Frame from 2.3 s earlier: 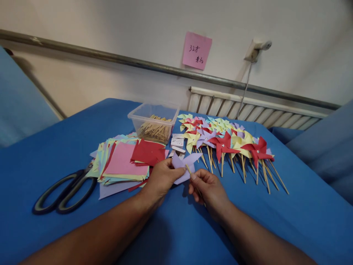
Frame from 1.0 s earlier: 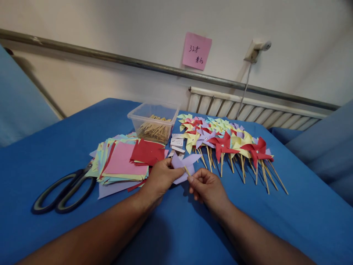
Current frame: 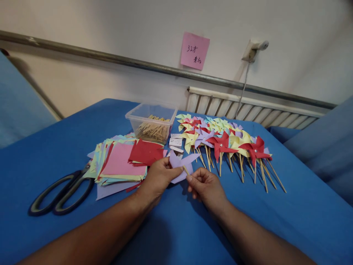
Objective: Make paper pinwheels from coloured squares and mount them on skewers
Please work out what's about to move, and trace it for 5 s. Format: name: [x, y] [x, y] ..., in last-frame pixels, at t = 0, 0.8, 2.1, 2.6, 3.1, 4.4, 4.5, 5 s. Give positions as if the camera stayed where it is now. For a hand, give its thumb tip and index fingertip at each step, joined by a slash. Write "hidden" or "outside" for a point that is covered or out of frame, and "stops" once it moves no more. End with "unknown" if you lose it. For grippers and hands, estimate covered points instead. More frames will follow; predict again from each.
lavender paper pinwheel: [183, 166] [183, 166] [183, 167] [184, 167] [183, 168] [185, 167] [188, 168] [188, 172]
wooden skewer: [194, 185] [194, 185] [195, 186] [195, 185] [194, 185] [208, 171] [210, 170] [205, 173]
right hand: [186, 174]/[192, 181] [185, 175]/[192, 181] [188, 171]/[189, 183] [188, 171]/[191, 182] [188, 172]/[190, 182] [191, 168]/[196, 166] [192, 169]/[195, 166] [186, 174]/[187, 169]

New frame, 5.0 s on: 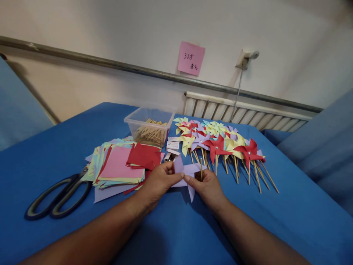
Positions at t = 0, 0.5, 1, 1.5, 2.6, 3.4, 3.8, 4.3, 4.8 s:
lavender paper pinwheel: [185, 174] [185, 174] [182, 168] [180, 169] [176, 161] [181, 165] [179, 166] stops
wooden skewer: [201, 175] [200, 175] [194, 182] [192, 184] [187, 185] [191, 178] [189, 182] [192, 182] [190, 185]
left hand: [187, 174]/[185, 170] [188, 175]/[186, 171] [183, 170]/[180, 167] [184, 170]/[180, 170] [178, 163]/[175, 165] [183, 167]/[178, 169] [182, 166]/[178, 168] [181, 167]/[178, 167] [181, 168]/[176, 171]
right hand: [183, 176]/[184, 171] [186, 172]/[189, 179] [191, 176]/[191, 182] [187, 175]/[188, 182] [184, 185]/[179, 185] [186, 168]/[188, 176] [183, 172]/[186, 179] [188, 171]/[187, 179] [184, 175]/[187, 182]

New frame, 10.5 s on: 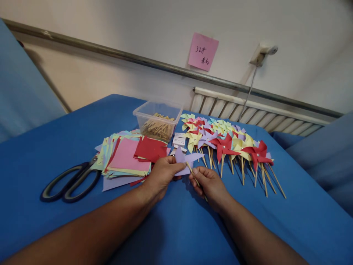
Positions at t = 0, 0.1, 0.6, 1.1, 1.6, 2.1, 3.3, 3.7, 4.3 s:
left hand: [189, 164]/[185, 166] [190, 165]/[186, 166] [190, 165]/[188, 163] [190, 164]/[186, 164] [189, 165]/[184, 167] [188, 165]/[178, 167] [190, 165]/[184, 161] [191, 162]/[185, 164] [192, 162]/[186, 164]

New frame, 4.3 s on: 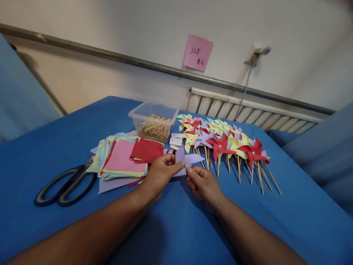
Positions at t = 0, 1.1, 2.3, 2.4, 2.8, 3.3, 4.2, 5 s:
lavender paper pinwheel: [184, 160] [185, 160] [195, 157] [194, 158] [189, 165] [187, 167] [174, 155] [178, 155]
wooden skewer: [193, 180] [194, 180] [199, 180] [199, 180] [196, 187] [196, 188] [178, 179] [178, 177]
left hand: [187, 162]/[182, 165] [188, 162]/[182, 162] [184, 159]/[182, 156] [183, 158]/[178, 153] [188, 162]/[185, 158] [189, 164]/[187, 161] [179, 152]/[177, 154] [183, 155]/[181, 153]
right hand: [187, 167]/[189, 180] [187, 166]/[190, 178] [197, 160]/[192, 170] [197, 162]/[194, 172] [190, 167]/[189, 179] [189, 168]/[188, 180] [174, 182]/[179, 184] unknown

